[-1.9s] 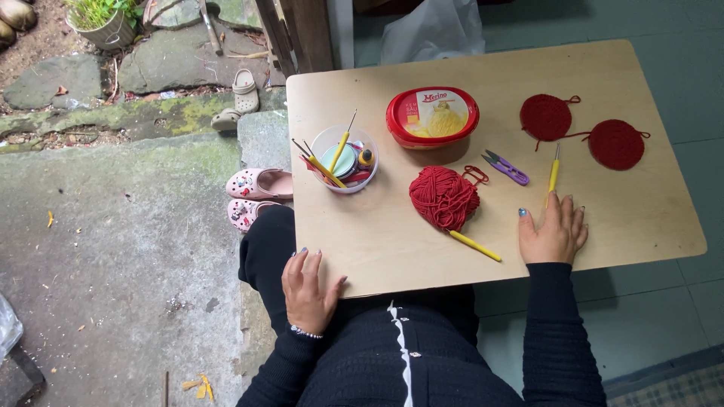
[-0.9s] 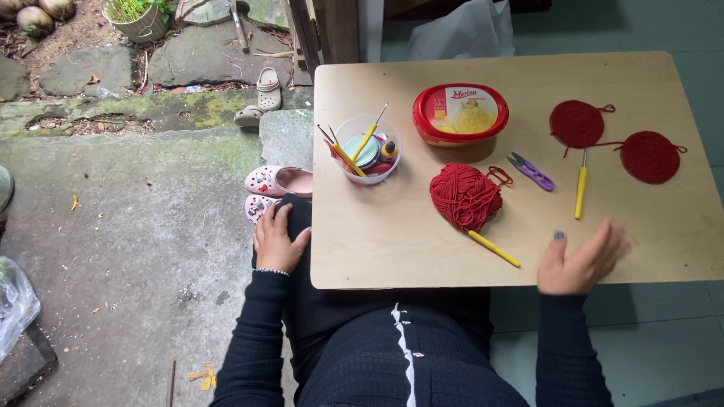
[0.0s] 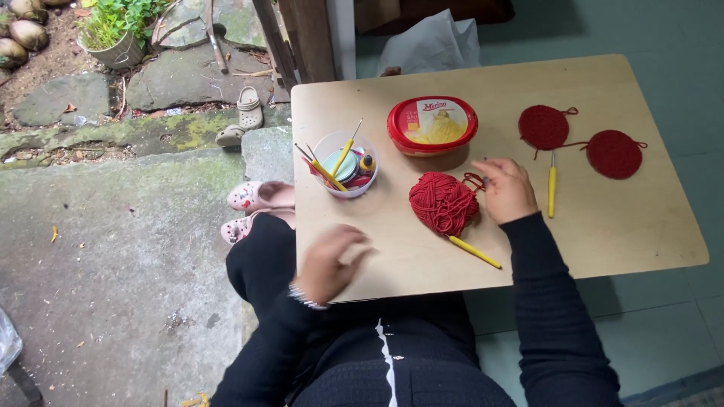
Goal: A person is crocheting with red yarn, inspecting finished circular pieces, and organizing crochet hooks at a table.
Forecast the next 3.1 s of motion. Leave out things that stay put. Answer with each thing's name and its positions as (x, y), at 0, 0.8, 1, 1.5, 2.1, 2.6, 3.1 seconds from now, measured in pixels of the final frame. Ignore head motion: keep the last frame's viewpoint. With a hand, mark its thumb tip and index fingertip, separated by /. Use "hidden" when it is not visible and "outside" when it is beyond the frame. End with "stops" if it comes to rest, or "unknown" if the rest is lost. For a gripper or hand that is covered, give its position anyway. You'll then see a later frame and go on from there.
red yarn ball: (443, 202) (426, 183) (425, 185) (426, 188) (423, 188) (428, 246) (342, 258)
yellow-handled crochet hook: (473, 251) (451, 229) (455, 228) (457, 240) (509, 223) (515, 235) (515, 235)
left hand: (371, 249)/(368, 240) (428, 208)/(423, 197) (423, 205)/(428, 187) (423, 213)/(438, 191) (420, 205)/(431, 186) (422, 212)/(437, 188) (346, 232)/(355, 207)
right hand: (489, 182)/(475, 165) (451, 236)/(455, 228) (457, 236)/(461, 230) (467, 238)/(465, 236) (507, 230)/(512, 219) (449, 291)/(425, 217) (543, 234)/(543, 231)

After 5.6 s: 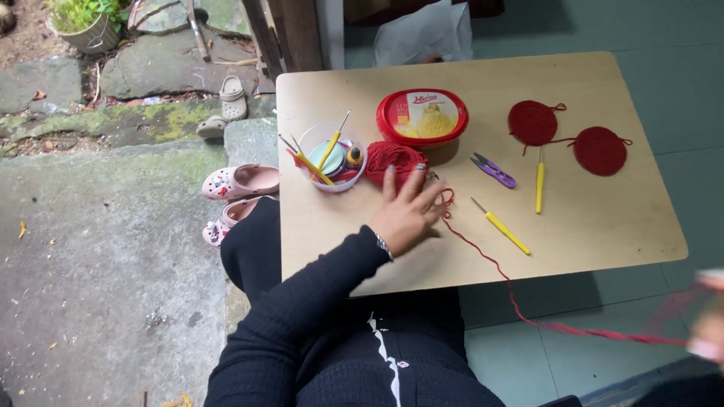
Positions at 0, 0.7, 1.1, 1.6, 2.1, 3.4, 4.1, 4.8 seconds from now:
left hand: (436, 237)/(447, 205) (364, 259)/(376, 269) (322, 215)/(327, 213) (389, 225)/(400, 214) (396, 238)/(402, 229) (407, 247)/(402, 228) (404, 246)/(415, 229) (422, 255)/(424, 236)
right hand: (688, 342)/(687, 273) (586, 237)/(578, 236) (488, 362)/(451, 347) (398, 248)/(395, 244) (442, 221)/(444, 224) (419, 239)/(420, 233) (423, 245)/(421, 246) (416, 232)/(412, 234)

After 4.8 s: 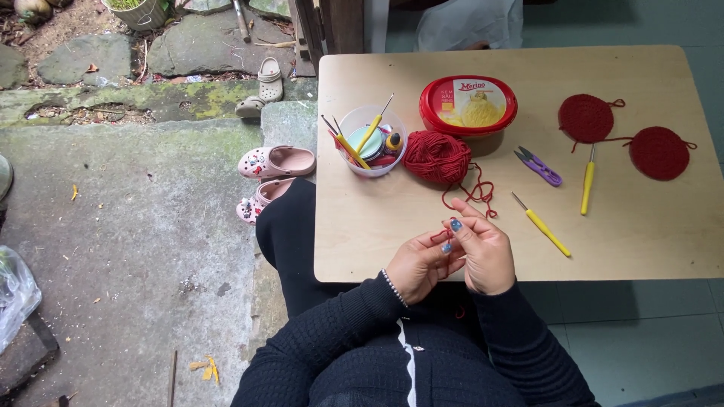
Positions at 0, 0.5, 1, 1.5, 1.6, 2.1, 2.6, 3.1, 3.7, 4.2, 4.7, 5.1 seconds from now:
yellow-handled crochet hook: (544, 228) (544, 228) (544, 228) (544, 228) (544, 228) (544, 228) (544, 228) (544, 228) (544, 230) (543, 225) (557, 223) (520, 246)
left hand: (454, 247)/(457, 228) (445, 238)/(448, 227) (444, 233)/(447, 227) (447, 239)/(444, 226) (444, 236)/(441, 221) (442, 234)/(435, 214) (445, 240)/(435, 211) (444, 243)/(441, 220) (436, 237)/(430, 218) (430, 235)/(425, 213) (429, 234)/(425, 210) (441, 242)/(436, 218)
right hand: (451, 223)/(446, 225) (455, 230)/(455, 227) (455, 242)/(457, 240) (458, 249)/(463, 243) (450, 253)/(462, 248) (434, 258)/(439, 261) (450, 251)/(461, 235) (460, 242)/(460, 238) (544, 237)/(556, 221) (545, 231)/(550, 231) (556, 235)/(552, 209) (501, 235)/(490, 235)

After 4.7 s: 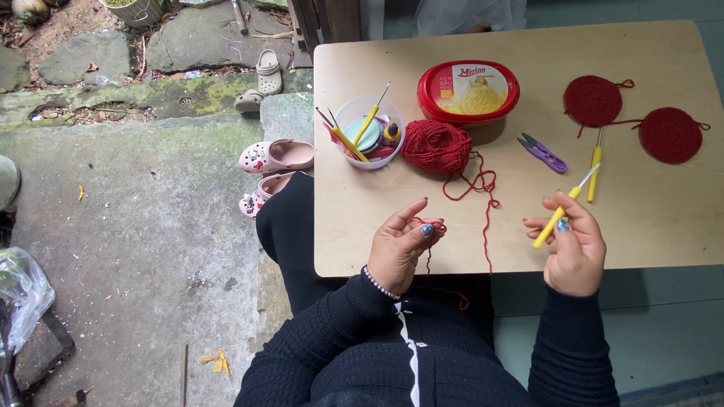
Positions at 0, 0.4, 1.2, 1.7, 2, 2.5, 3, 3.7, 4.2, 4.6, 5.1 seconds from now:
yellow-handled crochet hook: (560, 213) (521, 238) (487, 235) (505, 244) (528, 251) (517, 263) (528, 269) (521, 265) (515, 261) (511, 263) (493, 267)
left hand: (429, 226)/(424, 202) (441, 234)/(436, 210) (444, 236)/(440, 212) (440, 235)/(437, 213) (443, 239)/(440, 214) (443, 240)/(440, 218) (443, 243)/(444, 226) (448, 247)/(449, 228) (441, 237)/(442, 222) stops
right hand: (560, 225)/(556, 197) (502, 226)/(491, 226) (458, 233)/(464, 221) (507, 233)/(480, 214) (518, 250)/(505, 236) (504, 269)/(491, 259) (511, 272)/(493, 265) (506, 271)/(490, 261) (501, 265)/(491, 253) (499, 264)/(489, 251) (478, 264)/(473, 245)

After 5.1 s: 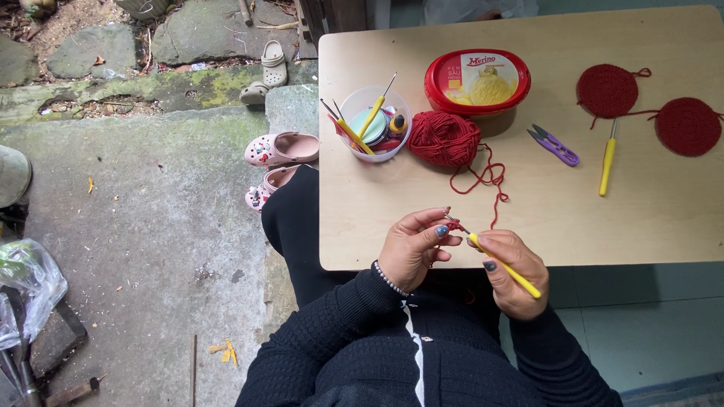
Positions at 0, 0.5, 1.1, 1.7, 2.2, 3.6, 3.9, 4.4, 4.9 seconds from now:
yellow-handled crochet hook: (500, 262) (494, 267) (504, 265) (501, 266) (516, 265) (526, 257) (527, 262) (532, 274) (503, 274)
left hand: (446, 227)/(446, 210) (440, 220)/(447, 209) (447, 231)/(455, 230) (461, 243)/(470, 240) (464, 254)/(475, 250) (458, 257)/(465, 256) (457, 265)/(463, 267) (450, 245)/(460, 222) (472, 242)/(474, 233)
right hand: (485, 259)/(480, 239) (478, 265)/(474, 245) (491, 260)/(489, 242) (477, 257)/(479, 246) (484, 251)/(494, 246) (517, 238)/(500, 231) (519, 242)/(504, 236) (525, 257)/(504, 250) (493, 260)/(484, 248)

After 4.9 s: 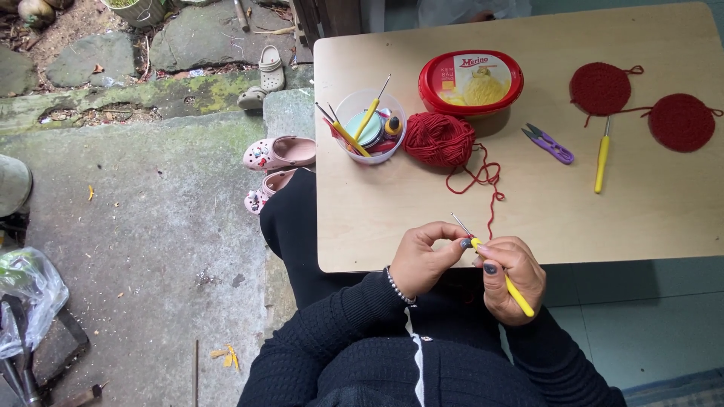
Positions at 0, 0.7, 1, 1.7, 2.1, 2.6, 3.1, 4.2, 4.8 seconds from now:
yellow-handled crochet hook: (499, 272) (502, 269) (500, 267) (513, 256) (536, 236) (521, 247) (497, 248) (506, 243) (519, 254)
left hand: (468, 242)/(470, 232) (465, 246)/(469, 236) (464, 240)/(467, 239) (467, 258)/(464, 230) (469, 288)/(480, 253) (456, 242)/(453, 180) (459, 231)/(437, 174) (441, 237)/(453, 223) (438, 244)/(468, 175)
right hand: (488, 260)/(480, 247) (493, 254)/(480, 249) (489, 252)/(476, 248) (482, 242)/(484, 230) (502, 223)/(501, 214) (494, 231)/(493, 221) (480, 235)/(476, 224) (495, 232)/(492, 217) (508, 243)/(503, 225)

